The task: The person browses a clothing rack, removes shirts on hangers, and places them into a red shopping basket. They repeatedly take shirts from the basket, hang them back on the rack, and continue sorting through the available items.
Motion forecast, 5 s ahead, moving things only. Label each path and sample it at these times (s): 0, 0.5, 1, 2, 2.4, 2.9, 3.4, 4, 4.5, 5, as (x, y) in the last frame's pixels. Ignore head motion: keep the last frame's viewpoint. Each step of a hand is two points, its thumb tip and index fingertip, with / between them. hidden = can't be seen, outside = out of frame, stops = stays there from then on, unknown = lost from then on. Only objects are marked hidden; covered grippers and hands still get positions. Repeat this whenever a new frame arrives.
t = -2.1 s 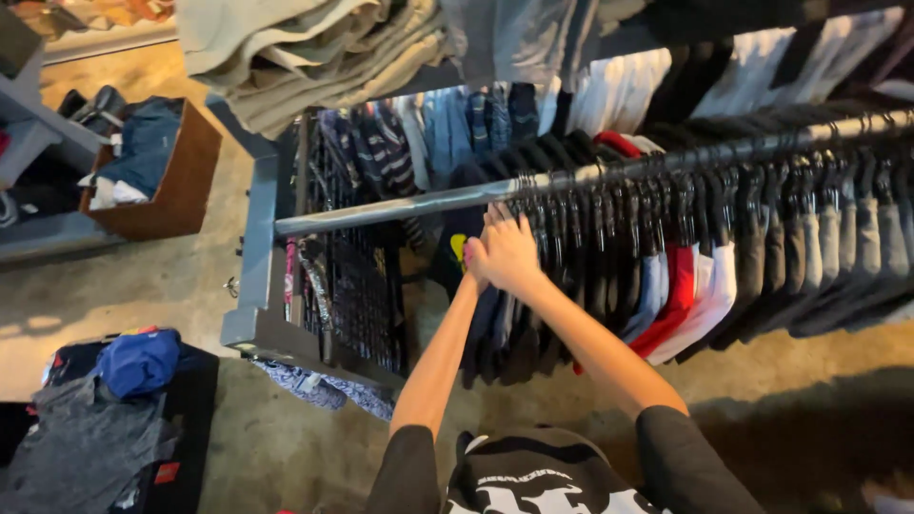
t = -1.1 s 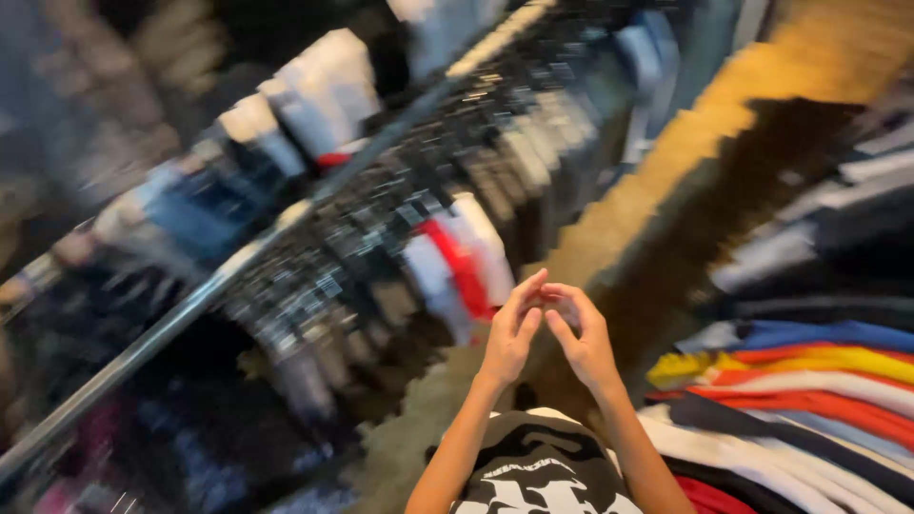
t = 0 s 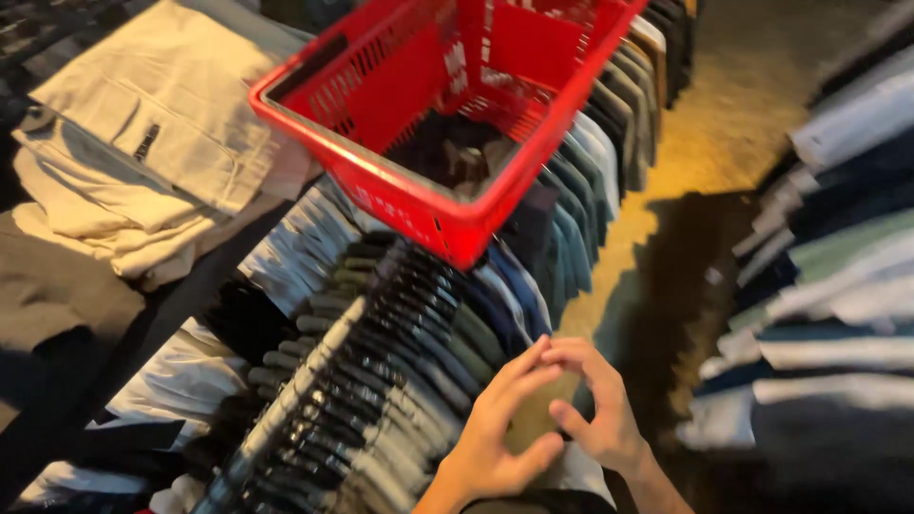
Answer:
black T-shirt with green and white print: (454, 154) (454, 154) (454, 154) (474, 118) outside (648, 143) outside outside outside outside
left hand: (556, 439)/(553, 368) (616, 211)/(651, 160) (482, 70)/(456, 6) (435, 166)/(414, 148) (463, 31)/outside (600, 209)/(574, 183) outside outside outside outside
right hand: (555, 401)/(552, 353) (674, 188)/(636, 134) (517, 11)/outside (432, 62)/(424, 80) outside (672, 176)/(584, 166) outside outside outside outside

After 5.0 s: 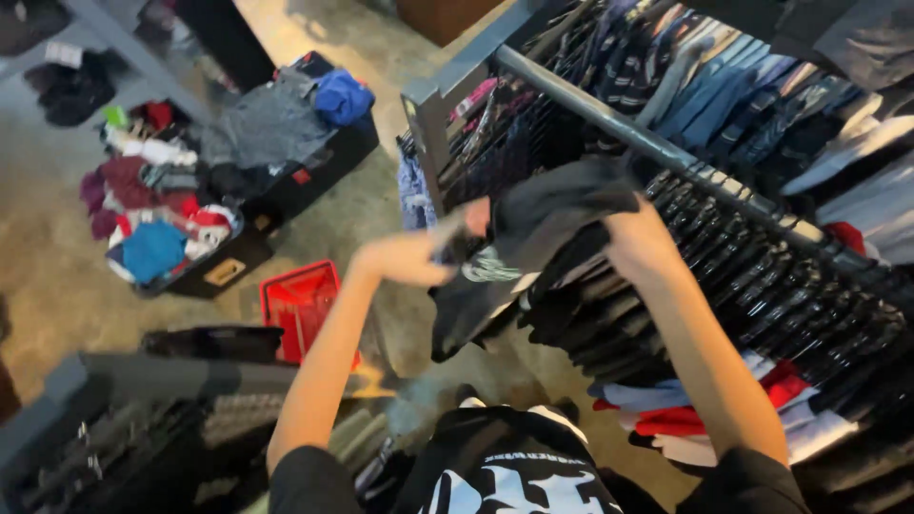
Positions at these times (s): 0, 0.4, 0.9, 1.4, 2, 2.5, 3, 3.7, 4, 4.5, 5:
black T-shirt with green and white print: (528, 243) (557, 224) (569, 233) (476, 214) (461, 195) (425, 157) (434, 220) (452, 178) (473, 202) (483, 205) (474, 204)
black plastic hanger: hidden hidden hidden hidden hidden (512, 113) (568, 191) (497, 276) (558, 271) (566, 301) (585, 306)
left hand: (462, 276)/(487, 222) (492, 295)/(500, 293) (527, 218)/(536, 206) (479, 181)/(484, 170) (445, 140)/(452, 139) (438, 121)/(441, 121) (465, 145)/(464, 149) (533, 234)/(532, 225) (504, 157)/(499, 128) (473, 67)/(476, 81) (521, 75)/(528, 76)
right hand: (587, 207)/(577, 189) (626, 168)/(608, 154) (628, 209)/(615, 176) (489, 201)/(500, 196) (501, 173)/(498, 160) (488, 120)/(493, 128) (563, 220)/(550, 236) (483, 273)/(502, 260) (518, 275)/(527, 273) (531, 304)/(541, 301) (558, 300)/(563, 310)

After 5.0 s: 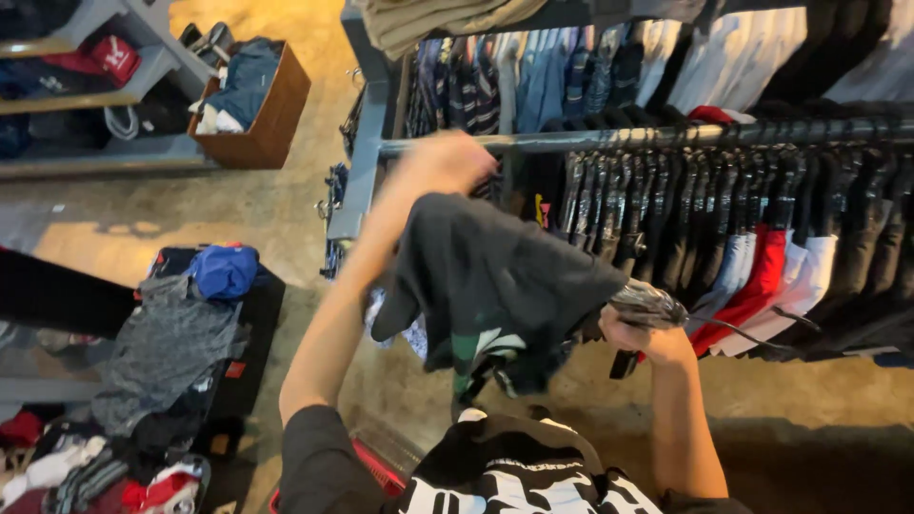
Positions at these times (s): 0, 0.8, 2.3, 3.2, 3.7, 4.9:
black T-shirt with green and white print: (493, 293) (486, 280) (568, 325) (580, 323) (533, 305) (432, 272)
black plastic hanger: (643, 304) (572, 258) (610, 281) (591, 286) (556, 237) (400, 202)
left hand: (478, 167)/(480, 164) (536, 250)/(497, 210) (459, 287)/(447, 261) (539, 275)/(553, 261) (523, 206)/(530, 192) (420, 237)/(394, 213)
right hand: (619, 316)/(625, 320) (572, 283)/(552, 254) (622, 316)/(647, 307) (605, 324)/(619, 307) (557, 274)/(570, 258) (482, 243)/(493, 219)

